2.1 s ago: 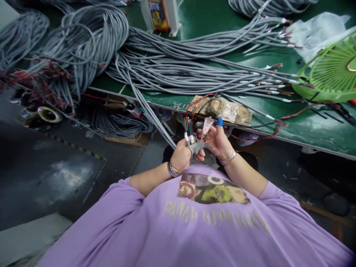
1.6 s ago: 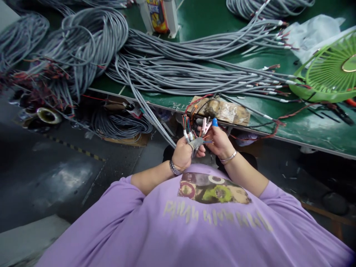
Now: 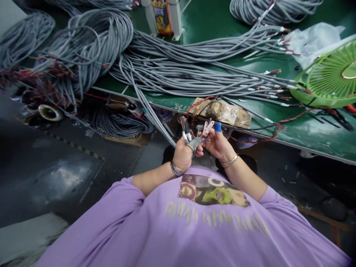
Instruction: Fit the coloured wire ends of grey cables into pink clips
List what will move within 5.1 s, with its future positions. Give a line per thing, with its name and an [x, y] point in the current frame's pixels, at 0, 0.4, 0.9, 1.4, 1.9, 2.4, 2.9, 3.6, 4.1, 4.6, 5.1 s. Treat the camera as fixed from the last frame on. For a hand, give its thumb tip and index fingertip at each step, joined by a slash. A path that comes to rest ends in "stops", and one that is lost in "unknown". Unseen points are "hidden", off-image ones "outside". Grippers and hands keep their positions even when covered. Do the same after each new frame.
left hand: [202, 136]/[198, 141] [206, 147]/[199, 149] [205, 143]/[198, 147] [210, 141]/[203, 143] [203, 142]/[198, 146] [207, 153]/[201, 154] [201, 145]/[198, 148] [198, 142]/[194, 146] [199, 143]/[195, 147] [196, 141]/[193, 145] [205, 138]/[200, 142]
right hand: [215, 122]/[203, 132] [202, 144]/[202, 142] [215, 125]/[208, 133] [212, 118]/[203, 127] [221, 136]/[204, 138] [200, 143]/[203, 145] unknown

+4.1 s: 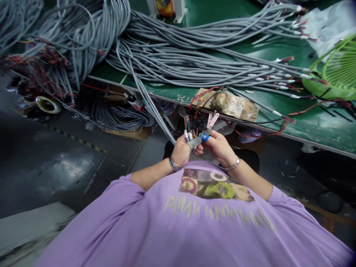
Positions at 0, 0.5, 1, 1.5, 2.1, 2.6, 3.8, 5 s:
left hand: [202, 137]/[198, 141] [200, 134]/[195, 138] [209, 131]/[204, 136] [210, 132]/[203, 137] [206, 133]/[200, 138] [207, 131]/[202, 135] [212, 146]/[205, 148] [204, 135]/[199, 139]
right hand: [201, 136]/[204, 139] [204, 135]/[209, 138] [223, 106]/[209, 119] [219, 105]/[212, 116] [219, 110]/[209, 122] [218, 108]/[207, 118] [206, 138]/[206, 139] [219, 116]/[207, 128]

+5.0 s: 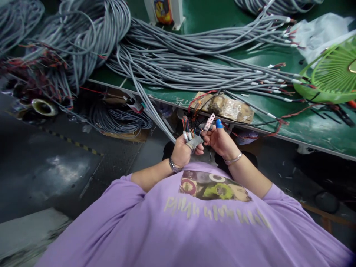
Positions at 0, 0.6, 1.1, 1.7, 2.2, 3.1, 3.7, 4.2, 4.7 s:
left hand: [202, 137]/[198, 141] [200, 139]/[199, 144] [203, 141]/[198, 144] [205, 140]/[199, 143] [207, 132]/[202, 137] [206, 137]/[202, 141] [210, 135]/[204, 139] [208, 137]/[203, 141] [205, 141]/[203, 141]
right hand: [216, 119]/[205, 130] [203, 137]/[202, 140] [205, 131]/[205, 134] [217, 122]/[215, 130] [217, 113]/[208, 125] [215, 114]/[206, 123] [214, 112]/[206, 122] [221, 113]/[207, 125] [224, 117]/[215, 126]

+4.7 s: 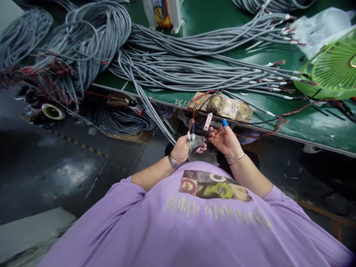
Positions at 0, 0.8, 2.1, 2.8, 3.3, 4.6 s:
left hand: [203, 140]/[202, 141] [205, 144]/[204, 148] [203, 137]/[198, 143] [205, 141]/[201, 146] [200, 137]/[197, 143] [203, 141]/[200, 149]
right hand: [222, 117]/[214, 125] [204, 141]/[206, 138] [201, 138]/[204, 138] [198, 136]/[202, 138] [199, 136]/[201, 138] [200, 139]/[204, 134]

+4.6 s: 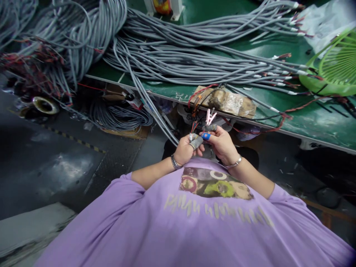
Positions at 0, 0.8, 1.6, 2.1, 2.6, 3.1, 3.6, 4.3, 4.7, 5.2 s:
left hand: [204, 137]/[201, 146] [206, 140]/[201, 144] [200, 133]/[196, 137] [199, 132]/[197, 137] [202, 136]/[197, 140] [208, 132]/[201, 135] stops
right hand: [201, 135]/[205, 130] [202, 134]/[207, 130] [204, 135]/[209, 130] [203, 140]/[207, 131] [219, 119]/[215, 127] [217, 105]/[206, 117] [218, 105]/[206, 117] [217, 110]/[212, 119] [215, 104]/[206, 116] [223, 105]/[206, 118]

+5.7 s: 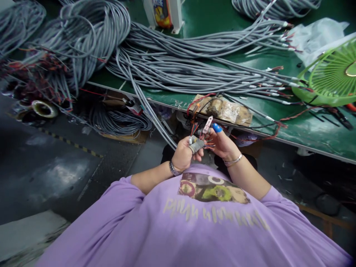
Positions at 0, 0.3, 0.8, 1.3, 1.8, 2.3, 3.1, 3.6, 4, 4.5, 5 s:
left hand: [206, 141]/[199, 146] [206, 145]/[199, 150] [204, 147]/[198, 151] [203, 146]/[198, 150] [208, 151]/[201, 155] [202, 143]/[196, 147] [204, 137]/[199, 142] stops
right hand: [214, 123]/[205, 134] [202, 142]/[203, 141] [215, 130]/[214, 132] [202, 144]/[203, 143] [217, 130]/[221, 132] [215, 123]/[206, 135] [215, 115]/[205, 126] [216, 115]/[207, 126] [222, 112]/[206, 126] [215, 115]/[205, 124] [212, 115]/[205, 126]

